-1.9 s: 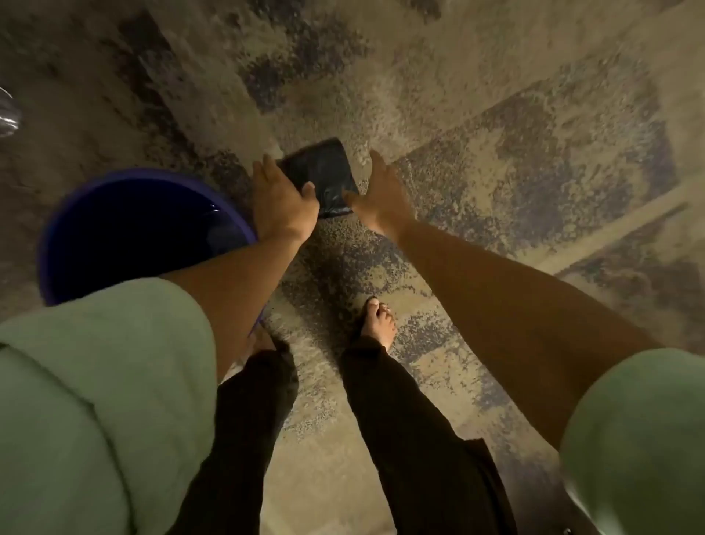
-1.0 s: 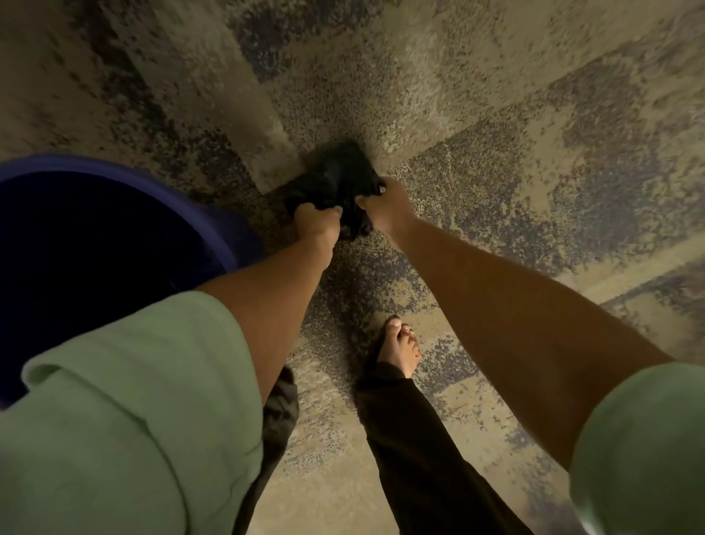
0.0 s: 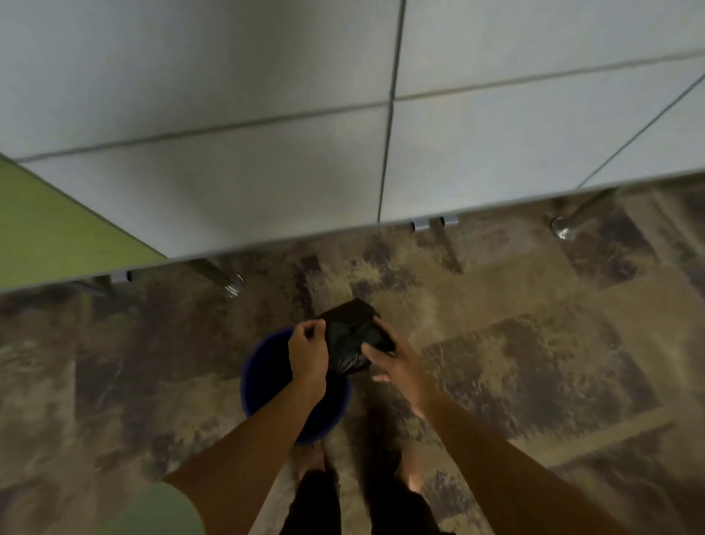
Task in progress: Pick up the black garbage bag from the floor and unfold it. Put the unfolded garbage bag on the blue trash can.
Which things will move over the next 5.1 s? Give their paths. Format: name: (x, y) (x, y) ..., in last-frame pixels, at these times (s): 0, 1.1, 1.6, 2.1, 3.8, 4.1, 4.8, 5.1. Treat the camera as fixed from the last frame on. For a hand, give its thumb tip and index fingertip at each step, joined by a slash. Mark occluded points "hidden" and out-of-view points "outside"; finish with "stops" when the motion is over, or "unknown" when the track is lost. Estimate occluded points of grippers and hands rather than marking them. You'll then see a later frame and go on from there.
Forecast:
black garbage bag: (352, 335) (169, 422) (57, 448) outside (231, 408) (252, 416) (283, 377) (283, 354)
left hand: (318, 321)/(320, 322) (56, 383)/(58, 370) outside outside unknown
right hand: (362, 344)/(372, 318) (223, 336)/(240, 390) (133, 220)/(178, 159) outside (356, 378)/(350, 322) (356, 395)/(344, 339) (331, 361)/(328, 326) (328, 329)/(318, 315)

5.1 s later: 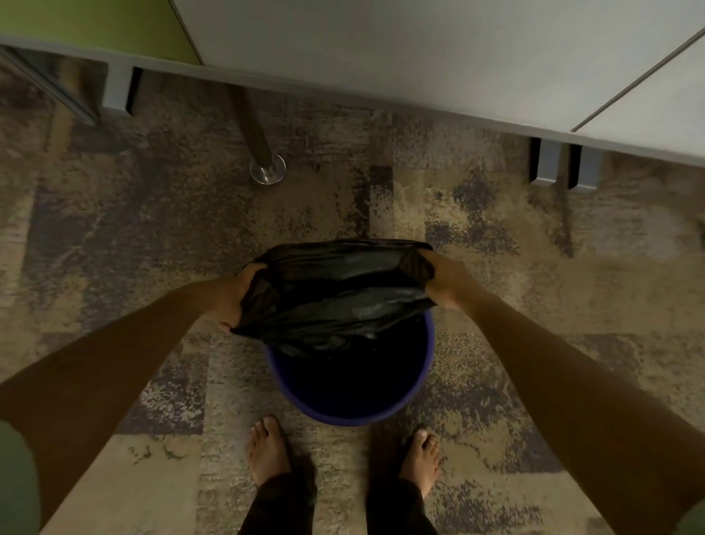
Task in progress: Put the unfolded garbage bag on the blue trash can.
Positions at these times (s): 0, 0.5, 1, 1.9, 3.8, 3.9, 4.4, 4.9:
black garbage bag: (337, 291) (346, 305) (354, 321) (349, 352) (352, 331) (352, 332) (350, 333) (358, 334)
left hand: (255, 396)/(252, 382) (276, 401)/(266, 396) (261, 382)/(270, 379) (292, 423)/(287, 398) (332, 425)/(315, 419) (339, 431)/(332, 420) (338, 430)/(335, 423) (350, 433)/(348, 417)
right hand: (425, 280)/(411, 254) (446, 327)/(434, 318) (442, 341)/(431, 340) (428, 420)/(419, 388) (405, 357)/(404, 376) (418, 362)/(413, 376) (434, 348)/(415, 353) (440, 359)/(444, 339)

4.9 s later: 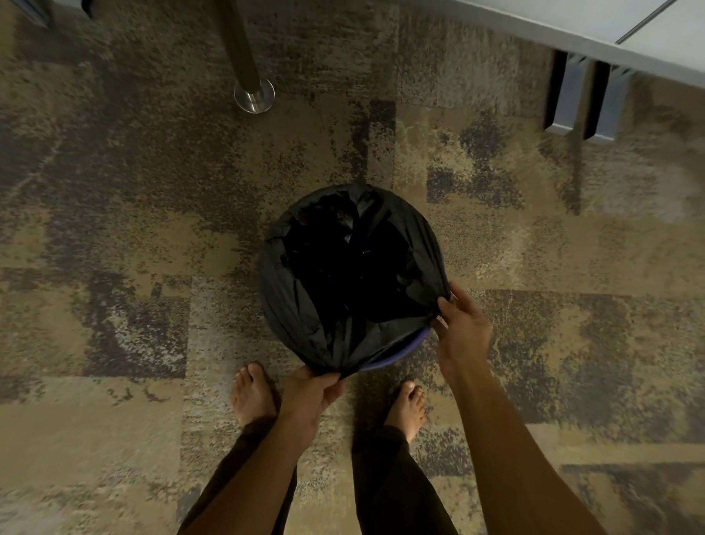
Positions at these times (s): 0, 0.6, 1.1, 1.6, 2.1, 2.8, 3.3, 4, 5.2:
black garbage bag: (351, 276) (359, 275) (358, 265) (357, 272) (345, 294) (357, 277) (363, 264) (359, 266) (344, 251)
left hand: (339, 378)/(338, 362) (344, 355)/(338, 356) (260, 299)/(276, 285) (263, 319)/(270, 313) (262, 358)/(265, 358) (304, 352)/(305, 348) (310, 347)/(310, 330) (302, 348)/(296, 344) (252, 248)/(265, 255)
right hand: (440, 304)/(445, 283) (455, 313)/(451, 301) (467, 291)/(446, 284) (465, 305)/(453, 299) (434, 333)/(422, 321) (427, 335)/(436, 312) (413, 343)/(434, 308) (421, 338)/(424, 310) (397, 331)/(391, 316)

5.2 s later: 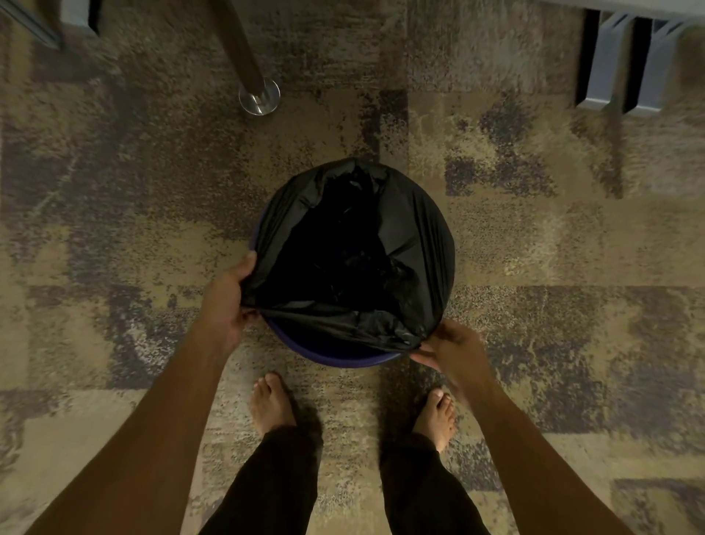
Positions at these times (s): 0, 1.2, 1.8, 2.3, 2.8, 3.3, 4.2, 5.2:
black garbage bag: (355, 254) (362, 266) (360, 243) (359, 254) (357, 261) (364, 252) (361, 233) (362, 207)
left hand: (255, 255)/(269, 262) (249, 276)/(257, 286) (261, 255)/(274, 256) (263, 282)/(281, 277) (266, 320)/(265, 308) (253, 284)/(260, 281) (223, 235)/(214, 224) (229, 215)/(260, 189)
right hand: (418, 338)/(410, 323) (457, 315)/(445, 307) (448, 290)/(445, 290) (443, 296)/(436, 298) (432, 328)/(447, 301) (461, 316)/(456, 298) (516, 213)/(505, 196) (478, 203)/(465, 167)

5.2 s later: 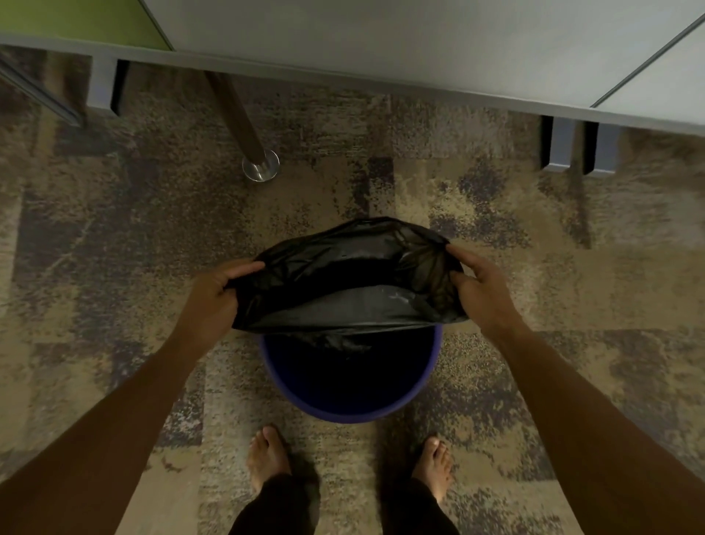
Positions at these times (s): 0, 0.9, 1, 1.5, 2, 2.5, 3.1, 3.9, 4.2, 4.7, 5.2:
black garbage bag: (352, 279) (351, 277) (352, 285) (350, 307) (354, 320) (352, 334) (354, 333) (360, 325) (352, 322) stops
left hand: (235, 289)/(263, 266) (256, 288)/(265, 260) (255, 300)/(272, 282) (249, 337)/(238, 319) (276, 364)/(288, 356) (291, 412)/(295, 407) (298, 416)/(305, 407) (295, 400)/(297, 388) (290, 395)/(302, 394) (292, 402)/(302, 392) (259, 331)/(267, 326)
right hand: (454, 273)/(441, 242) (437, 274)/(423, 261) (441, 281)/(422, 272) (455, 322)/(448, 316) (446, 350)/(439, 335) (437, 380)/(430, 376) (423, 404)/(423, 385) (417, 406)/(420, 395) (410, 401)/(414, 390) (409, 391)/(412, 366) (443, 319)/(430, 321)

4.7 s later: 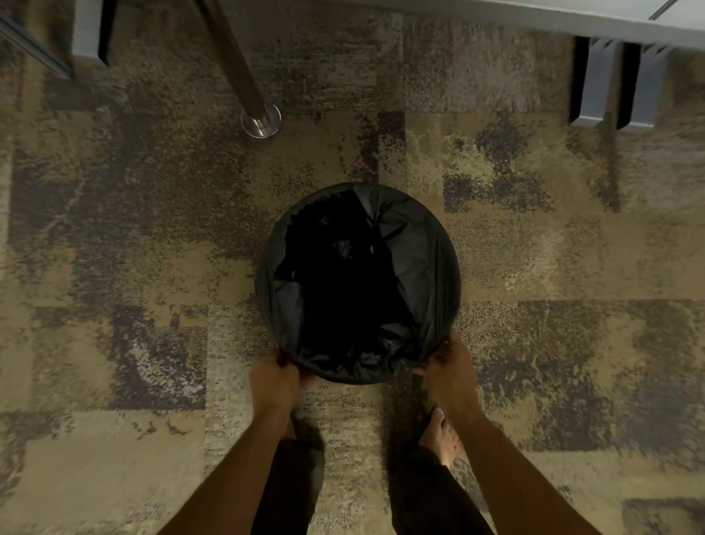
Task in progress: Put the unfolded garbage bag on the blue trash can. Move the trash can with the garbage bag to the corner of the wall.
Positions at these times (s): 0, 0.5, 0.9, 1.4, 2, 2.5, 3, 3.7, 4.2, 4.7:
black garbage bag: (357, 283) (359, 278) (359, 278) (359, 277) (361, 278) (362, 277) (355, 277) (317, 298) hidden hidden
blue round trash can: (357, 285) (357, 285) (357, 285) (357, 285) (357, 285) (357, 285) (357, 285) (316, 300) hidden hidden
left hand: (294, 365)/(305, 355) (259, 290)/(267, 286) (258, 293)/(269, 290) (342, 300)/(345, 261) (329, 327)/(318, 269) (338, 294)/(335, 262) (300, 251)/(279, 232) (145, 295)/(183, 298) unknown
right hand: (420, 356)/(423, 330) (459, 280)/(444, 283) (451, 289)/(445, 284) (353, 310)/(355, 263) (383, 320)/(388, 265) (372, 291)/(365, 252) (400, 256)/(413, 221) (450, 268)/(429, 279) (337, 63)/(313, 167) unknown

